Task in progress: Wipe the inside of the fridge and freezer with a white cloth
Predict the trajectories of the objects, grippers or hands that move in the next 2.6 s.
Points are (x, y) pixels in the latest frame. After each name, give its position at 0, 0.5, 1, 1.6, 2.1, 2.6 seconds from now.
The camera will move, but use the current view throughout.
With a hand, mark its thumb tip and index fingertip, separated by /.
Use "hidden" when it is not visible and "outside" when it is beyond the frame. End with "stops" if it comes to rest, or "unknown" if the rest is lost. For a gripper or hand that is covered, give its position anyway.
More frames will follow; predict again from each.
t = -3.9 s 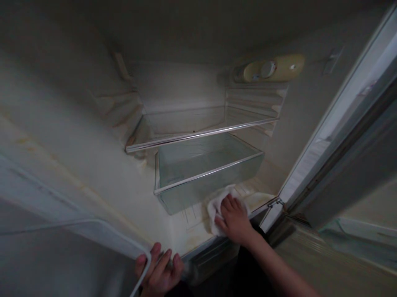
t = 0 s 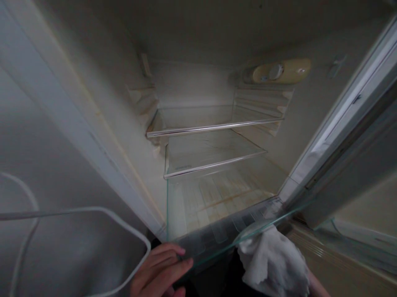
white cloth: hidden hidden (203, 230) (195, 205) (197, 201) (199, 196)
clear green-tinted crisper drawer: (228, 210) (216, 209) (217, 211) (220, 213) stops
left hand: (183, 282)/(193, 266) outside/(191, 263) (172, 295)/(180, 263) (175, 277)/(175, 265) (178, 256)/(177, 263) (178, 276)/(176, 266)

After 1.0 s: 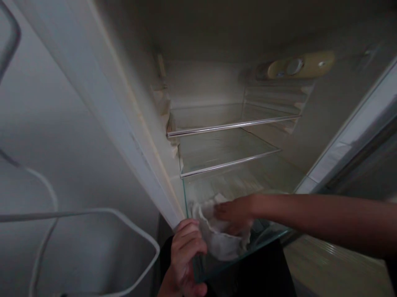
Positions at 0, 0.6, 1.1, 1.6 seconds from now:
white cloth: (220, 229) (208, 204) (210, 199) (211, 195)
left hand: (206, 295)/(205, 262) (207, 276)/(201, 264) (205, 255)/(202, 262) (209, 276)/(202, 265)
right hand: (231, 235)/(215, 217) (206, 203)/(194, 189) unknown

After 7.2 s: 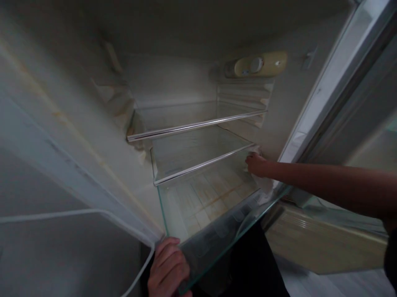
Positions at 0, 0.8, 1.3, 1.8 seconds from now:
white cloth: (262, 175) (233, 170) (185, 201) (229, 190)
left hand: (196, 292)/(191, 281) (197, 291)/(189, 281) (188, 267)/(185, 284) (191, 283)/(185, 283)
right hand: (255, 170)/(253, 171) (227, 176)/(227, 164) (194, 220)/(177, 202) (232, 205)/(219, 178)

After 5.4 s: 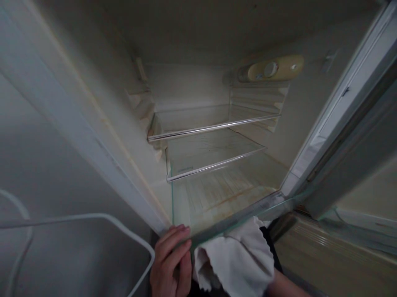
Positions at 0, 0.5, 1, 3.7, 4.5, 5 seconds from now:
white cloth: hidden (227, 216) (204, 216) (206, 216) (215, 214) (260, 216)
clear green-tinted crisper drawer: (226, 202) (222, 178) (223, 173) (217, 163) stops
left hand: (184, 251)/(193, 245) (187, 224)/(171, 222) (181, 230)/(166, 219) (187, 222)/(183, 218) (191, 221)/(183, 212) (220, 244)/(213, 223)

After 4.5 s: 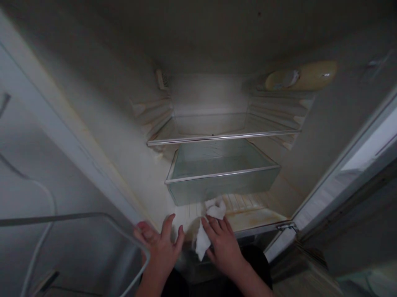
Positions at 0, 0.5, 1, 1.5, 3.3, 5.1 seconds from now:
white cloth: (208, 227) (259, 246) outside outside outside hidden
left hand: (181, 228)/(175, 217) (206, 263)/(203, 238) outside/(225, 286) (223, 289)/(226, 283) outside outside
right hand: (209, 247)/(203, 219) (250, 255)/(248, 243) outside outside unknown

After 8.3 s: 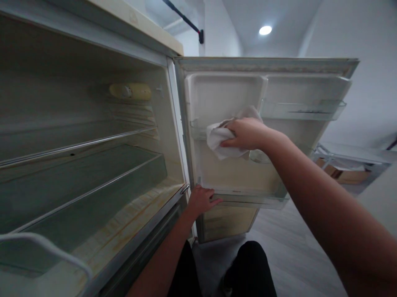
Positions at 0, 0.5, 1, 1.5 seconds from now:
white cloth: (230, 136) (199, 138) (209, 141) (211, 135)
right hand: (222, 145)/(227, 136) (192, 144)/(199, 133) (201, 146)/(206, 131) (206, 144)/(212, 134)

